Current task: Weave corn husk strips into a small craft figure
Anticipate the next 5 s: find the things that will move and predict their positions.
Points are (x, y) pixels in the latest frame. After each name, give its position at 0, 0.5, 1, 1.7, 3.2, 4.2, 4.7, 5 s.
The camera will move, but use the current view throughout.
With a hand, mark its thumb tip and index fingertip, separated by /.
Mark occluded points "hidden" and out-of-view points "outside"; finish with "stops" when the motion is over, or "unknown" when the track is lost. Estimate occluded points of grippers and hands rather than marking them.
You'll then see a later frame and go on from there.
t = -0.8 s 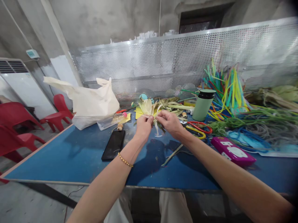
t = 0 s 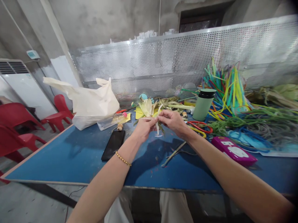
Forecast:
right hand: (157, 118)/(160, 121) (157, 117)/(161, 122) (163, 107)/(161, 117) (155, 117)/(158, 120) (155, 118)/(160, 123) (158, 116)/(160, 119) (157, 119)/(160, 121) (157, 119)/(160, 121)

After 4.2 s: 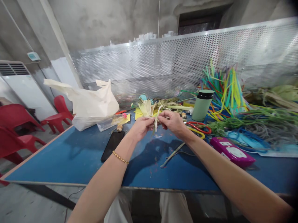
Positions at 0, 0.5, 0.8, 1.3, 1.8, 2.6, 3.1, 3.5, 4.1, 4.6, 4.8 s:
left hand: (159, 119)/(156, 123) (160, 123)/(156, 124) (162, 123)/(157, 126) (154, 116)/(150, 118) (155, 117)/(153, 118) (156, 119)/(152, 118) (156, 118)/(152, 119) stops
right hand: (157, 117)/(159, 120) (156, 119)/(159, 122) (155, 120)/(159, 122) (155, 118)/(160, 125) (154, 120)/(159, 126) (153, 122)/(157, 128) (153, 123)/(157, 128) (153, 121)/(159, 129) (155, 118)/(158, 121) stops

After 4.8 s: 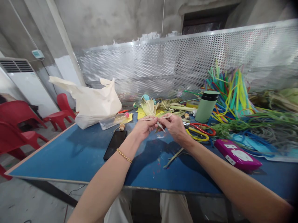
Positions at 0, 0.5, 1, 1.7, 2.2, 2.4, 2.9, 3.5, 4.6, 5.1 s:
left hand: (160, 119)/(157, 120) (161, 121)/(158, 119) (162, 121)/(160, 121) (162, 126)/(162, 123) (162, 126)/(161, 122) (162, 125)/(160, 121) (162, 125)/(161, 122) (164, 125)/(162, 127) (164, 124)/(157, 127) (164, 122)/(160, 125)
right hand: (157, 117)/(160, 120) (159, 117)/(162, 121) (159, 117)/(163, 124) (162, 117)/(165, 120) (162, 117)/(165, 122) (163, 113)/(164, 120) (159, 118)/(165, 122) stops

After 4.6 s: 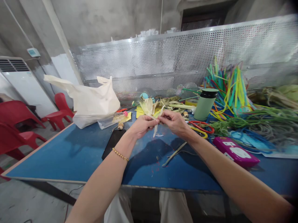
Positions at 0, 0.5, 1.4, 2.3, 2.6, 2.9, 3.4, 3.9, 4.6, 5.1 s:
left hand: (163, 122)/(156, 125) (163, 120)/(159, 124) (161, 118)/(155, 123) (161, 120)/(160, 118) (161, 120)/(159, 119) (162, 121)/(160, 122) (160, 120)/(160, 120) (160, 120)/(159, 119) (165, 123)/(160, 126) (159, 116)/(157, 120)

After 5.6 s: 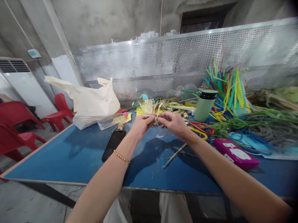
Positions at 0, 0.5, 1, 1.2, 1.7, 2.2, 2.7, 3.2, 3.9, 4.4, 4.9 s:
left hand: (159, 117)/(157, 116) (159, 117)/(155, 120) (160, 117)/(155, 120) (159, 117)/(154, 120) (160, 118)/(156, 123) (160, 119)/(160, 122) (160, 120)/(157, 124) (159, 122)/(159, 117) (160, 119)/(159, 122) (161, 121)/(159, 123) (160, 125)/(161, 123)
right hand: (156, 120)/(158, 122) (157, 120)/(160, 122) (156, 119)/(159, 120) (156, 119)/(159, 121) (155, 123)/(157, 118) (158, 122)/(164, 127) (155, 123)/(158, 129) (159, 120)/(165, 125) (160, 119)/(162, 121) stops

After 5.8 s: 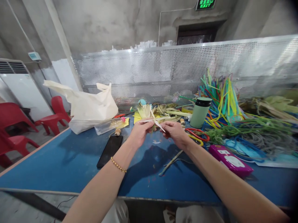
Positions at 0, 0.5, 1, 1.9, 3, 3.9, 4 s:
small woven corn husk figure: (155, 124) (156, 124) (157, 125) (160, 133) (155, 131) (155, 129) (155, 129)
left hand: (157, 122)/(156, 121) (157, 123)/(156, 122) (158, 128)/(158, 127) (163, 134)/(162, 135) (158, 128)/(157, 130) (158, 126)/(155, 127) (157, 126)/(155, 127)
right hand: (159, 123)/(161, 128) (156, 126)/(158, 129) (164, 120)/(163, 121) (160, 128)/(160, 128) (156, 127)/(155, 128) (161, 128)/(153, 124) (163, 127)/(155, 121)

